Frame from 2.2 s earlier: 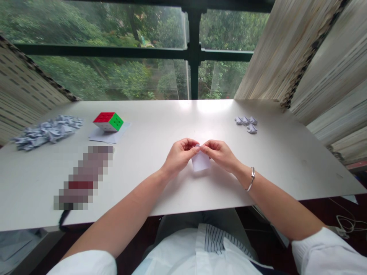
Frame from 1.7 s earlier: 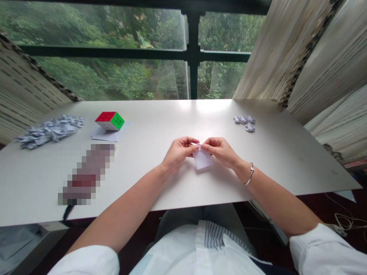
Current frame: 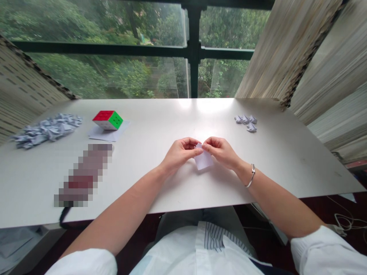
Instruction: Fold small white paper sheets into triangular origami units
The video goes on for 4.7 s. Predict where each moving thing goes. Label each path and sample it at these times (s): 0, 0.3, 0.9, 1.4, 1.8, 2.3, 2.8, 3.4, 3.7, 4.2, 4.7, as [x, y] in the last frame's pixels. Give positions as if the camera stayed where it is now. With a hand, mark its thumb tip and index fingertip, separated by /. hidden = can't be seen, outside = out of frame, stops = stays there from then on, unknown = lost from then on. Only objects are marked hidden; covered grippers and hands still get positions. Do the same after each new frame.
small white folded paper: [203, 157] [202, 159] [195, 147] [196, 144] [197, 145] [198, 145] [199, 143] [201, 141] [201, 142] [199, 144] [198, 147]
left hand: [204, 151]/[201, 147] [203, 151]/[199, 149] [194, 141]/[193, 142] [198, 141]/[197, 140] [200, 144]/[199, 142] [202, 147]/[200, 142] [203, 148]/[201, 143] [202, 144]/[199, 144] [202, 146]/[200, 147] [203, 146]/[199, 147] [202, 148]/[198, 150]
right hand: [201, 145]/[204, 149] [199, 146]/[204, 151] [197, 165]/[194, 153] [201, 148]/[203, 149] [201, 144]/[206, 147] [202, 143]/[207, 146] [203, 141]/[205, 146] [205, 139]/[207, 142] [204, 139]/[206, 144] [203, 141]/[206, 146] [201, 144]/[203, 149]

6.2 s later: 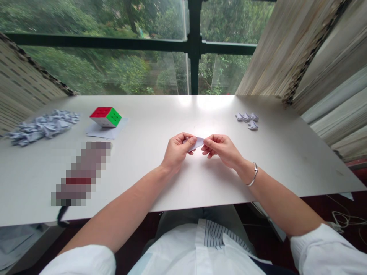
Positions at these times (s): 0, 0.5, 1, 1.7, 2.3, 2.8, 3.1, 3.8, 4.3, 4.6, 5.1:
small white folded paper: [197, 143] [199, 144] [198, 146] [197, 148] [197, 149] [199, 146] [198, 147] [199, 150] [201, 150] [200, 149] [203, 145]
left hand: [198, 138]/[195, 140] [199, 140]/[196, 143] [199, 139]/[197, 137] [198, 142]/[196, 141] [200, 141]/[195, 141] [199, 140]/[194, 139] [198, 141]/[195, 140] [202, 144]/[199, 145] stops
right hand: [203, 139]/[205, 146] [202, 142]/[207, 143] [203, 144]/[204, 142] [204, 146]/[203, 147] [205, 147]/[203, 149] [202, 144]/[202, 141] [201, 145]/[202, 142] [200, 146]/[201, 141] [202, 144]/[205, 147] [202, 144]/[204, 146] [204, 139]/[204, 140]

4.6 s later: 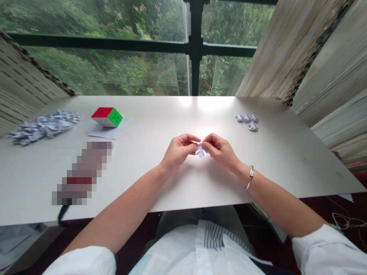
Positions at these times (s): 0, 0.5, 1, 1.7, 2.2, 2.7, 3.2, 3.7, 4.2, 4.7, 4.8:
small white folded paper: [201, 150] [203, 146] [201, 140] [204, 143] [204, 139] [207, 139] [207, 144] [205, 146] [203, 150] [200, 150] [200, 148]
left hand: [201, 147]/[200, 142] [202, 145]/[201, 140] [198, 138]/[197, 135] [203, 144]/[201, 140] [203, 143]/[200, 139] [201, 142]/[199, 139] [204, 146]/[202, 145] [204, 145]/[203, 143] [202, 143]/[200, 142] [200, 144]/[199, 142] [199, 142]/[198, 140]
right hand: [203, 145]/[204, 147] [205, 140]/[204, 141] [207, 140]/[204, 137] [205, 143]/[205, 141] [210, 141]/[208, 140] [211, 138]/[213, 136] [207, 141]/[210, 143] [206, 143]/[208, 144] [207, 143]/[205, 145] [207, 145]/[204, 144] [207, 141]/[205, 144]

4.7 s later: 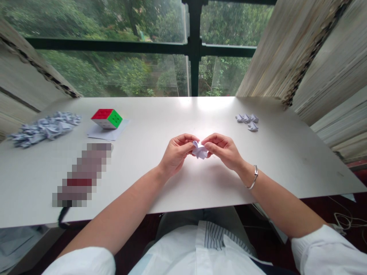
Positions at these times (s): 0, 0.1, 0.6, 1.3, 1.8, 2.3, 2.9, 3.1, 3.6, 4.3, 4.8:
small white folded paper: [200, 150] [199, 149] [202, 143] [203, 143] [201, 142] [203, 142] [202, 145] [204, 145] [204, 144] [202, 141] [206, 148]
right hand: [206, 145]/[203, 145] [206, 142]/[205, 145] [205, 142]/[205, 143] [200, 148]/[202, 146] [203, 145]/[200, 145] [206, 144]/[206, 138] [205, 145]/[202, 143] [206, 143]/[204, 143] [206, 143]/[206, 144] [209, 144]/[205, 139] [207, 144]/[206, 140]

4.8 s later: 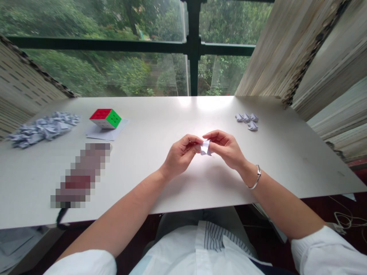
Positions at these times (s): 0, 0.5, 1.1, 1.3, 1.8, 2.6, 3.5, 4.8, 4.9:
right hand: [206, 144]/[205, 140] [204, 145]/[204, 140] [205, 145]/[203, 135] [207, 146]/[202, 140] [203, 146]/[202, 143] [204, 143]/[201, 143] stops

